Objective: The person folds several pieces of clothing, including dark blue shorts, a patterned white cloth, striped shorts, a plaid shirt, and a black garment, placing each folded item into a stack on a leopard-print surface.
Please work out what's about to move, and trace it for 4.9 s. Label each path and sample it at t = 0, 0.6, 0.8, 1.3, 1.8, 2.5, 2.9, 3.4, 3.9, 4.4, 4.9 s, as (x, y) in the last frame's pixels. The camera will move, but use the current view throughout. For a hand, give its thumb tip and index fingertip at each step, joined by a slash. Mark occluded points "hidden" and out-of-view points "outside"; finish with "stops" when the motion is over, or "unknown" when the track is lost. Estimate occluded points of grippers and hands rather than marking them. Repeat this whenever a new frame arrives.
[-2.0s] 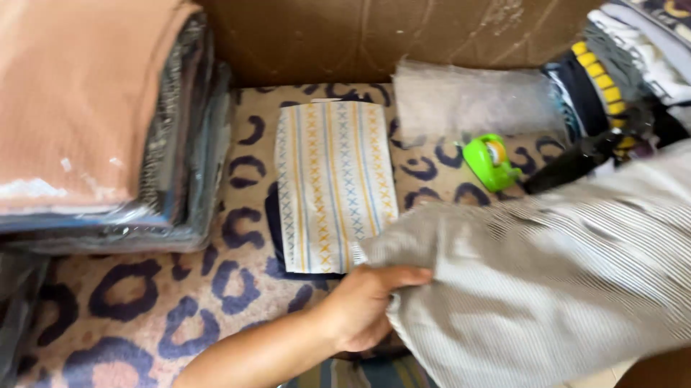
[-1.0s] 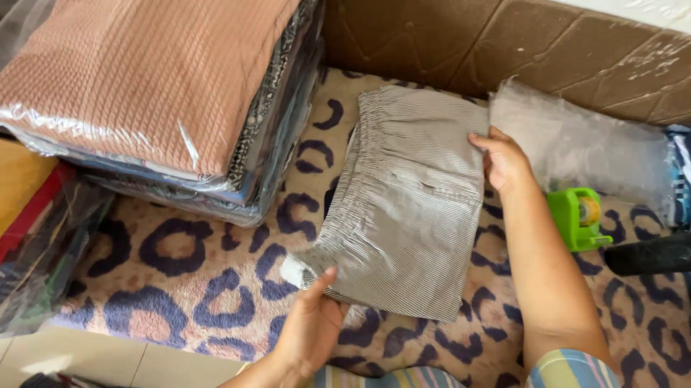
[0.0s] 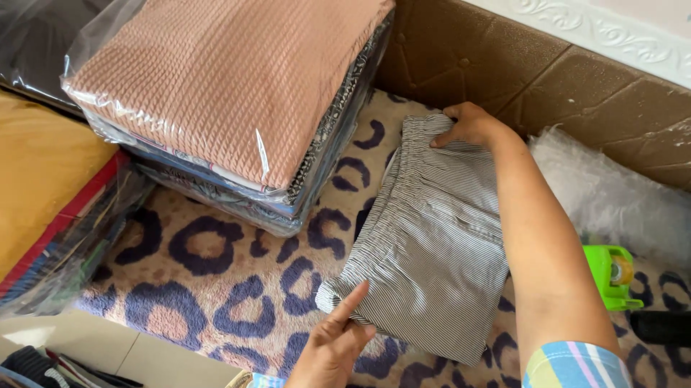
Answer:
gray striped shorts: (432, 239) (430, 240) (431, 240) (433, 238) (435, 236) (440, 235) (442, 238) (457, 225) (459, 224) (431, 232) (434, 226)
left hand: (369, 330)/(365, 286) (388, 332)/(379, 282) (386, 332)/(380, 284) (386, 330)/(381, 284) (380, 327)/(379, 284) (393, 315)/(388, 276) (387, 316)/(382, 283) (392, 306)/(380, 272) (378, 291)/(375, 268) (373, 326)/(342, 272) (425, 360)/(456, 340)
right hand: (433, 147)/(434, 131) (430, 148)/(431, 125) (430, 147)/(433, 125) (439, 132)/(448, 113) (440, 139)/(423, 109) (449, 143)/(445, 124) (447, 155)/(429, 134) (497, 143)/(477, 120) (524, 142)/(508, 129) (453, 148)/(441, 119) (482, 159)/(493, 135)

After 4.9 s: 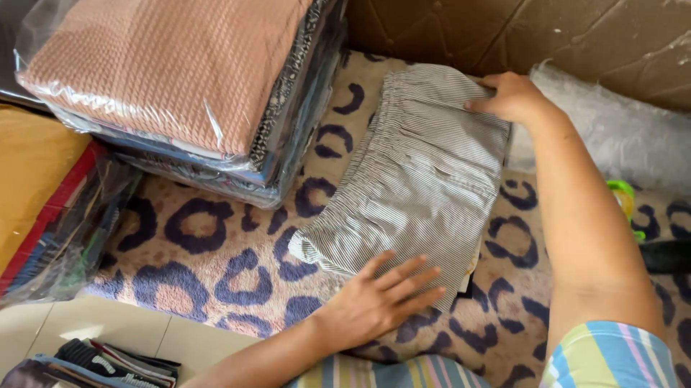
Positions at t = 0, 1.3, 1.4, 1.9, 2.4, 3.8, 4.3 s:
gray striped shorts: (419, 183) (492, 271) (472, 252) (445, 242) (440, 238) (462, 243) (453, 263)
left hand: (415, 310)/(444, 289) (328, 143)/(334, 156) (342, 153)/(340, 147) (345, 249)/(324, 215) (338, 237)/(324, 226) (354, 204)/(364, 185) (351, 307)/(352, 315)
right hand: (466, 108)/(477, 81) outside (652, 207)/(631, 190) (548, 262)/(553, 250) (530, 285)/(543, 297) (577, 227)/(582, 211) (579, 295)/(569, 314)

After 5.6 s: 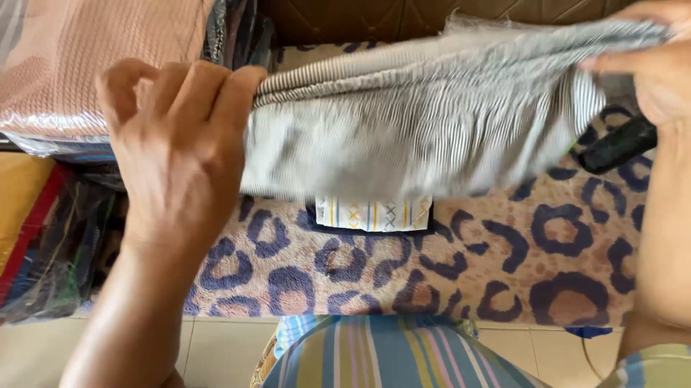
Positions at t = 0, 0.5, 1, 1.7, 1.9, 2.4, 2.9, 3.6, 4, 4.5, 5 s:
gray striped shorts: (416, 124) (404, 131) (465, 138) (364, 147) (363, 145) (367, 133) (365, 134) (366, 125) (362, 129) (361, 129) (355, 126)
left hand: (236, 61)/(246, 73) (262, 138)/(262, 102) (378, 224)/(382, 204) (322, 209)/(331, 204) (322, 210)/(332, 203) (323, 220)/(326, 183) (324, 221)/(336, 184) (312, 208)/(328, 196) (305, 218)/(325, 206) (311, 225)/(324, 208) (353, 196)/(352, 165)
right hand: (580, 65)/(601, 25) (531, 48)/(550, 5) outside (341, 29)/(340, 7) (360, 74)/(361, 46) (432, 191)/(432, 157) (418, 217)/(410, 177) (427, 204)/(413, 203) (415, 209)/(418, 218) (415, 210)/(422, 223) (462, 162)/(455, 184)

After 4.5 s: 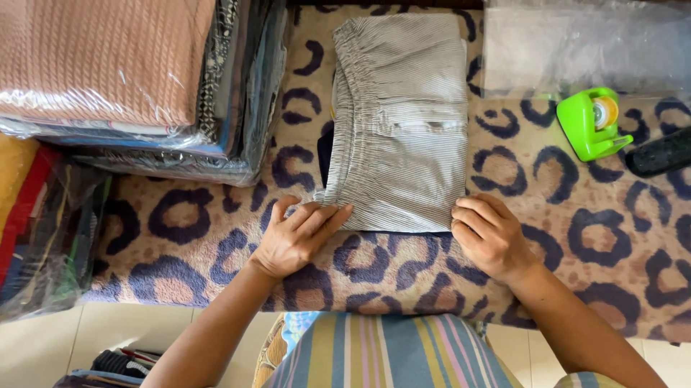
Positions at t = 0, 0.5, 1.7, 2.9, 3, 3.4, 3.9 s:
black spray bottle: (660, 153) (660, 153) (660, 153) (657, 149) (657, 149) (498, 189) outside
left hand: (337, 228)/(350, 209) (387, 202)/(390, 168) (413, 64)/(383, 31) (348, 126)/(334, 94) (317, 115)/(308, 96) (272, 106)/(290, 95) (272, 108)/(291, 96)
right hand: (450, 215)/(454, 229) (512, 168)/(500, 191) (419, 56)/(437, 21) unknown

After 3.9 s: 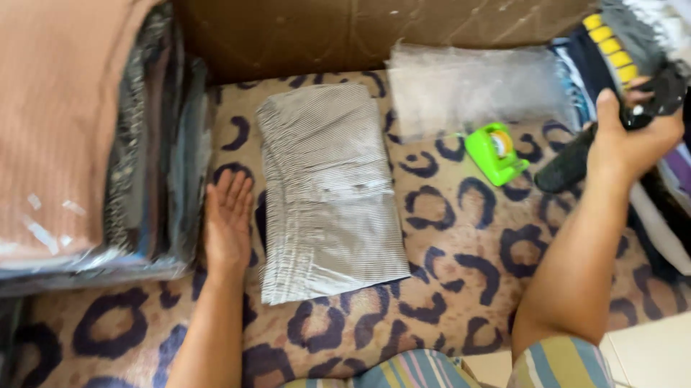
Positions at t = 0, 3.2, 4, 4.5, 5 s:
plaid collared shirt: hidden (455, 178) (338, 181) stops
black spray bottle: (599, 145) hidden (567, 144) stops
left hand: (208, 190)/(229, 172) (281, 136)/(304, 127) (278, 207)/(257, 183) (288, 130)/(274, 140) (268, 127)/(258, 122)

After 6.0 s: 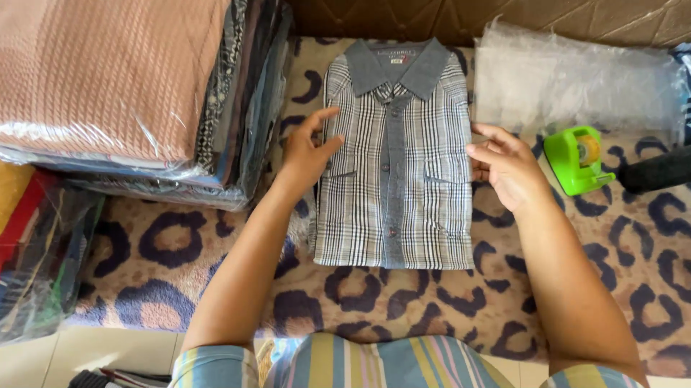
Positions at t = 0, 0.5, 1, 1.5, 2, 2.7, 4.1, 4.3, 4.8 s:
black spray bottle: (658, 171) (658, 171) (658, 171) (658, 171) (658, 171) (658, 171) (651, 178) (517, 199) (629, 175)
left hand: (340, 138)/(337, 106) (334, 144)/(338, 113) (348, 97)/(346, 66) (372, 132)/(351, 88) (418, 226)/(398, 174) (413, 229)/(396, 180) (309, 136)/(306, 118) (344, 179)/(321, 119) (328, 151)/(312, 116)
right hand: (465, 147)/(471, 126) (456, 152)/(468, 123) (450, 110)/(463, 85) (453, 104)/(466, 70) (391, 97)/(391, 91) (378, 135)/(369, 103) (625, 128)/(646, 107) (485, 203)/(484, 185) (641, 119)/(656, 112)

